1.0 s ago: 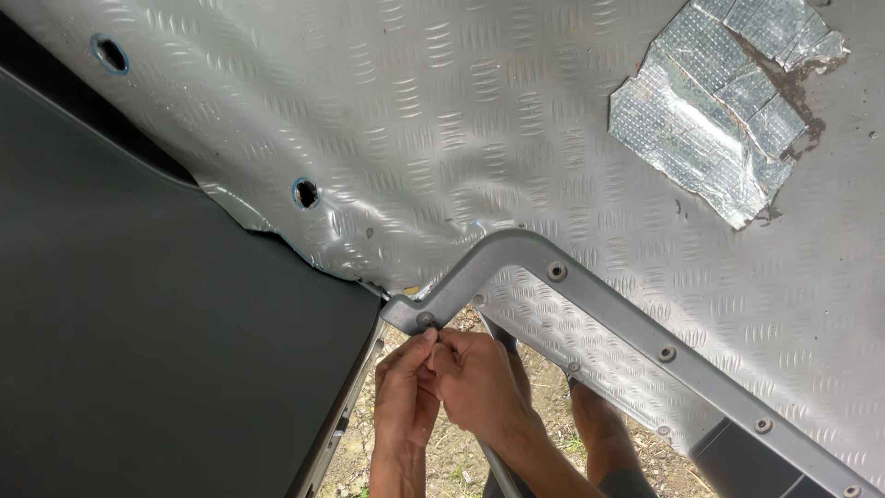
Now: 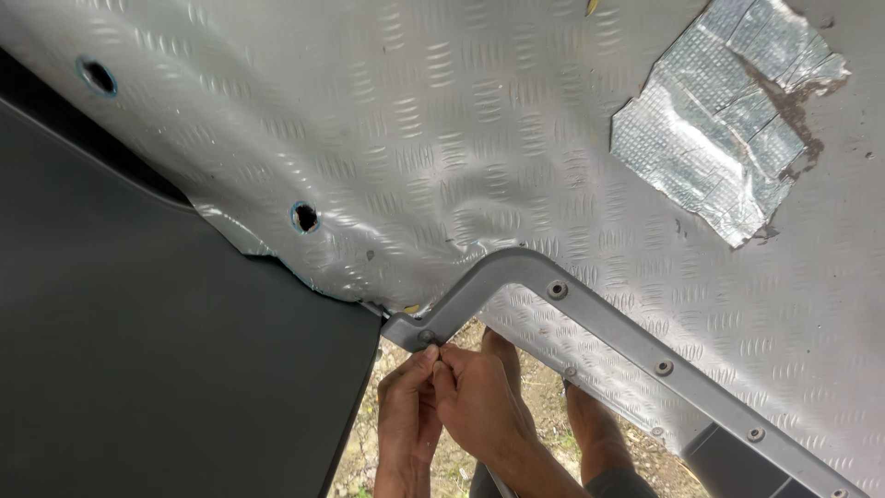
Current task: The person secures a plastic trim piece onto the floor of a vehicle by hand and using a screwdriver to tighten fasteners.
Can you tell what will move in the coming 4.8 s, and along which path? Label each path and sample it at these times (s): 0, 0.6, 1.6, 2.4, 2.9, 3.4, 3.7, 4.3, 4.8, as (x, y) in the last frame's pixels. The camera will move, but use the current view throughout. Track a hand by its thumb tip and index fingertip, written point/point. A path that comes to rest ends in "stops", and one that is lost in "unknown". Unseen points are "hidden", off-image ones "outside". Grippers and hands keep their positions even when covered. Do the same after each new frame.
metal T-handle screwdriver: (489, 468) (507, 474) (513, 387) (541, 393) (526, 379) (519, 393) (521, 376) (538, 381) (543, 390)
left hand: (427, 352)/(441, 353) (434, 351)/(447, 355) (422, 340)/(439, 340) (426, 343)/(442, 347) (427, 347)/(440, 349) (414, 349)/(427, 349) (414, 353)/(413, 346) (413, 349)/(405, 335) (412, 350)/(404, 336)
right hand: (436, 362)/(434, 375) (444, 369)/(444, 381) (440, 355)/(438, 368) (446, 356)/(449, 358) (447, 350)/(451, 356) (431, 346)/(438, 370) (442, 343)/(443, 347) (445, 353)/(447, 361) (452, 363)/(449, 352)

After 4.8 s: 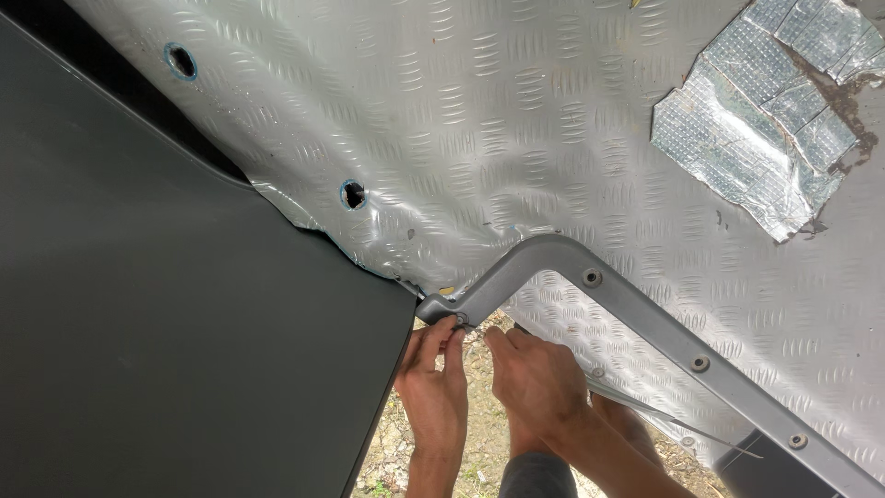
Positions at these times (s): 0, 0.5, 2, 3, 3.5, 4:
metal T-handle screwdriver: (588, 383) (586, 380) (575, 388) (551, 385) (565, 385) (546, 386)
right hand: (496, 351)/(493, 340) (495, 350)/(492, 339) (494, 342)/(493, 347) (478, 337)/(488, 359) (481, 336)/(487, 340) (472, 340)/(474, 361)

